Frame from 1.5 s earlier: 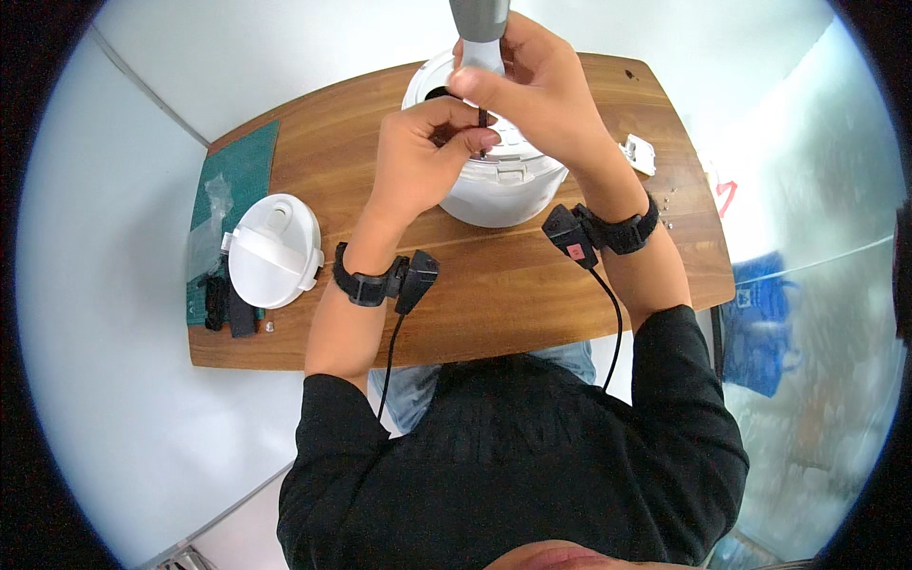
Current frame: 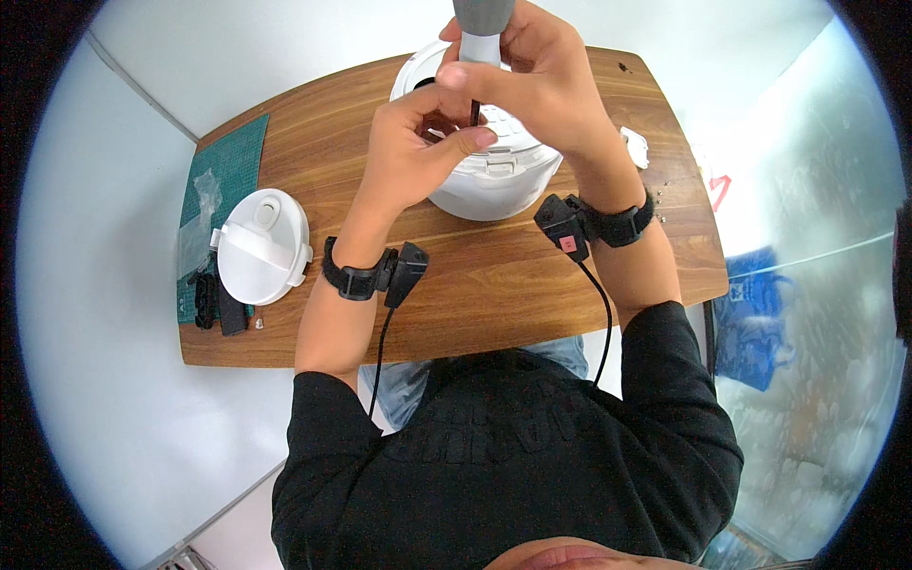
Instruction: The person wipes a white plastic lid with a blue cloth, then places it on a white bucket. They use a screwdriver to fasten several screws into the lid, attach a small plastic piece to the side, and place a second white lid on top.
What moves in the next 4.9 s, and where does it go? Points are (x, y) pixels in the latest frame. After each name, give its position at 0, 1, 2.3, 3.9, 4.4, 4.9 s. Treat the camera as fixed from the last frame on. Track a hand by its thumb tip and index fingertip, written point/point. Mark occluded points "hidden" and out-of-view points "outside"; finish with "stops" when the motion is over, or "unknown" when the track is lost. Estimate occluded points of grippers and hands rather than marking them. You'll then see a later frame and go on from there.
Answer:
grey-handled screwdriver: (480, 38) (463, 34) (542, 85) (720, 191) (627, 111) (557, 88)
white bucket-shaped cooker with lid: (482, 142) (482, 142) (449, 131) stops
small metal screw: hidden hidden hidden (626, 183) (519, 220) (485, 215)
left hand: (484, 127)/(477, 120) (482, 125)/(474, 109) (444, 176)/(427, 152) (623, 185)/(620, 179) (519, 223)/(522, 207) (481, 217)/(484, 196)
right hand: (437, 60)/(428, 29) (442, 50)/(441, 36) (534, 95)/(517, 91) (713, 186)/(710, 180) (636, 110)/(612, 93) (552, 90)/(542, 67)

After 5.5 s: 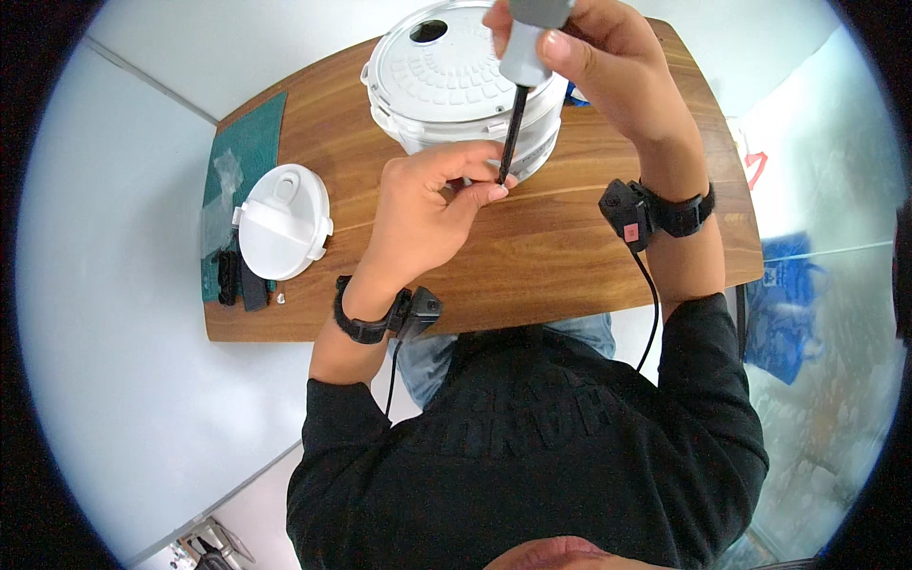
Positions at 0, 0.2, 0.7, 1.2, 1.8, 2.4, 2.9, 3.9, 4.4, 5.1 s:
grey-handled screwdriver: (533, 34) outside outside outside outside outside outside outside (625, 29) (571, 55)
small metal screw: (500, 185) (491, 129) (501, 105) (495, 111) hidden hidden hidden (494, 109) hidden hidden
left hand: (495, 184)/(501, 157) (489, 134)/(492, 101) (495, 111)/(492, 88) (504, 88)/(499, 78) (513, 84)/(509, 75) (523, 81)/(520, 61) (522, 82)/(517, 68) (540, 118)/(514, 77) (528, 131)/(529, 93) (460, 141)/(449, 105)
right hand: (529, 37)/(491, 15) outside outside outside (475, 23)/outside (463, 17)/outside (463, 17)/outside (457, 6)/outside (620, 15)/(591, 28) (549, 57)/(538, 66)

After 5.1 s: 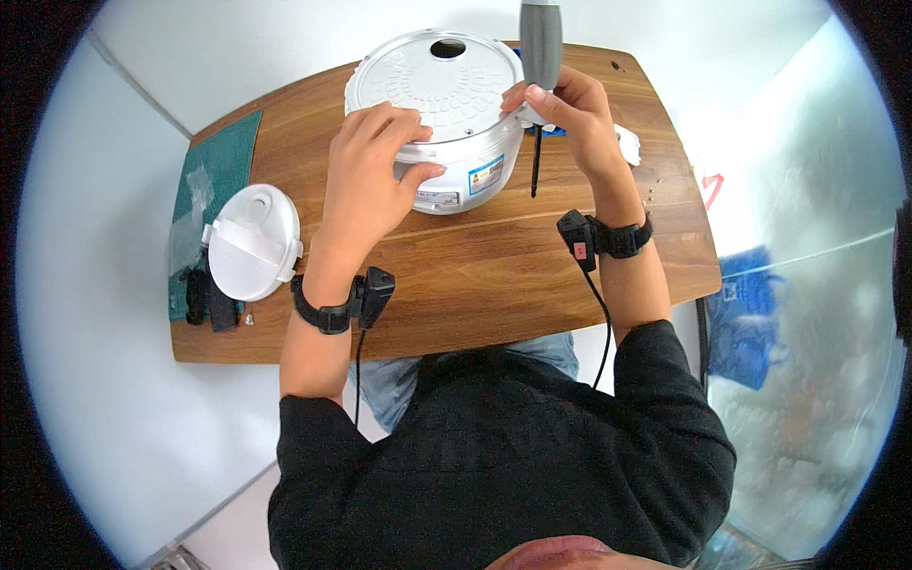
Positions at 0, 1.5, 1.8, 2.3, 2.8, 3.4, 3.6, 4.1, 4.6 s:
grey-handled screwdriver: (540, 88) (704, 175) (683, 148) (611, 122) (572, 115) (516, 81) (486, 59) (472, 48) (469, 49)
small metal screw: hidden (620, 204) (583, 206) (526, 212) (502, 214) (480, 189) (468, 130) stops
left hand: (432, 167)/(424, 132) (619, 194)/(622, 192) (579, 204)/(583, 194) (527, 216)/(533, 192) (501, 217)/(506, 192) (479, 192)/(481, 166) (461, 131)/(461, 106) (457, 125)/(457, 105) (465, 104)/(466, 94)
right hand: (520, 90)/(509, 97) (698, 162)/(687, 160) (685, 140)/(671, 135) (609, 110)/(596, 108) (553, 108)/(542, 98) (504, 66)/(486, 64) outside (442, 7)/(452, 16) (438, 14)/(442, 2)

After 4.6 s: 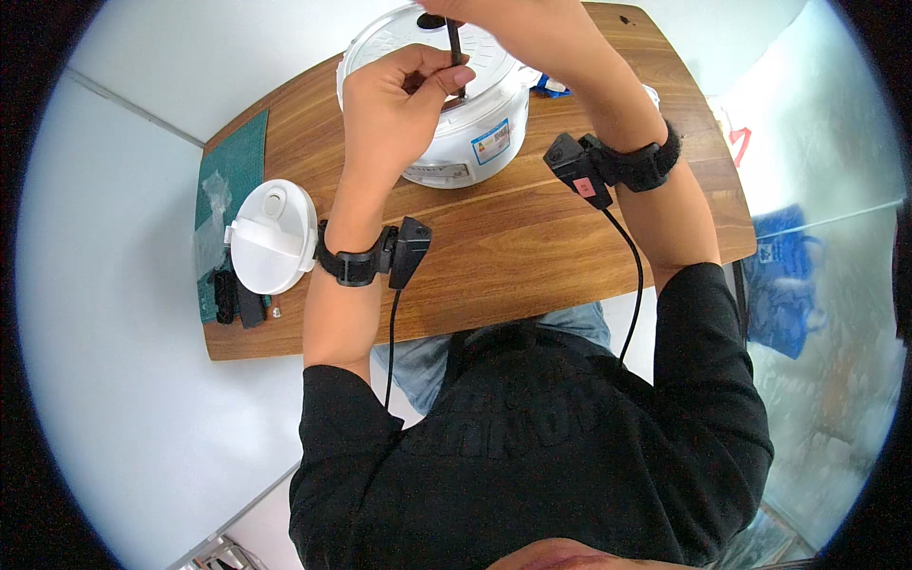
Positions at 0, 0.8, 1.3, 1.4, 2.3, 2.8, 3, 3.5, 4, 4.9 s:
grey-handled screwdriver: (450, 13) (457, 5) outside outside outside outside (432, 1) outside outside outside
left hand: (462, 72)/(462, 61) (480, 72)/(476, 61) (474, 66)/(466, 70) (475, 67)/(465, 71) (470, 68)/(463, 66) (476, 69)/(466, 69) (477, 71)/(474, 67) (476, 71)/(464, 72) (471, 71)/(473, 68) (505, 115)/(486, 60)
right hand: outside (411, 6)/outside outside (420, 5)/outside outside (404, 7)/outside outside outside outside outside

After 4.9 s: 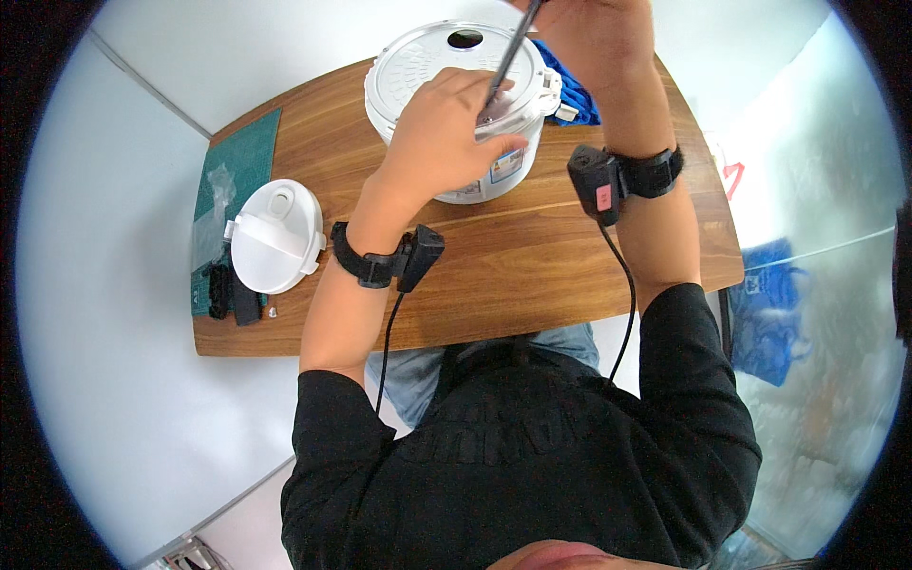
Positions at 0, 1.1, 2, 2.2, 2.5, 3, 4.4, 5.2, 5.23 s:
grey-handled screwdriver: (533, 9) (588, 67) (729, 165) (723, 152) (701, 122) (609, 86) (469, 45) (448, 37) (451, 35)
small metal screw: hidden hidden hidden (645, 174) (604, 184) (528, 193) (466, 136) stops
left hand: (518, 139)/(504, 85) (456, 161)/(451, 125) (648, 188)/(643, 178) (645, 174)/(642, 167) (600, 184)/(601, 178) (532, 198)/(533, 167) (463, 131)/(465, 111) (468, 111)/(473, 101) (469, 112)/(475, 101)
right hand: outside (573, 58)/(548, 75) (716, 153)/(709, 160) (712, 140)/(703, 146) (703, 104)/(687, 104) (605, 66)/(583, 66) (435, 4)/(442, 19) (450, 27)/(427, 12) (451, 34)/(430, 16)

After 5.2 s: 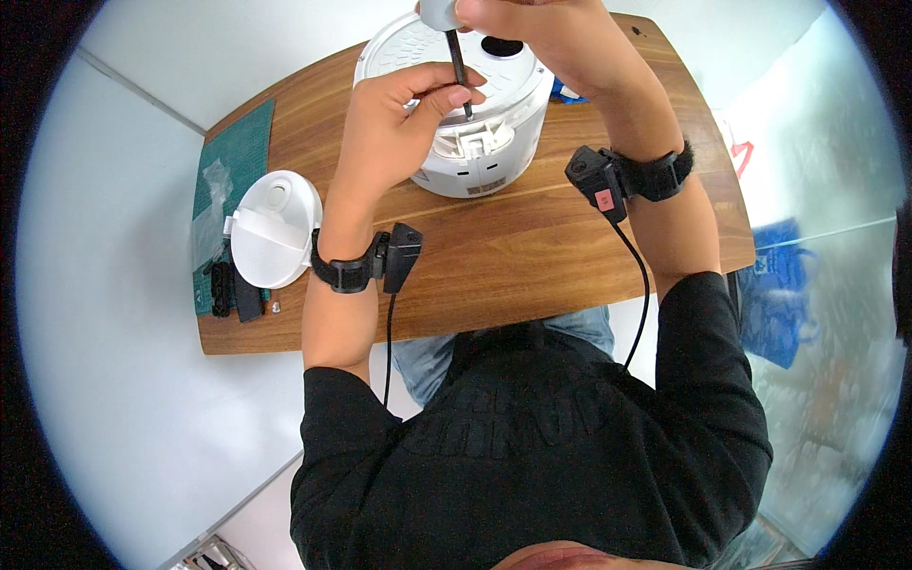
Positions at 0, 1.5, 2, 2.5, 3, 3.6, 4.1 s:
grey-handled screwdriver: (443, 10) (461, 13) (455, 8) (563, 17) (523, 60) (741, 145) (742, 156)
white bucket-shaped cooker with lid: (457, 103) (457, 103) (457, 103) (458, 98) (436, 103) stops
left hand: (468, 91)/(474, 80) (485, 97)/(468, 95) (496, 107)/(483, 85) (480, 146)/(494, 141) (357, 149)/(389, 122) (667, 160)/(670, 144) (664, 162)/(662, 153)
right hand: (443, 8)/outside (431, 20)/outside outside (544, 8)/(532, 13) (512, 65)/(501, 67) (735, 137)/(733, 130) (735, 150)/(734, 143)

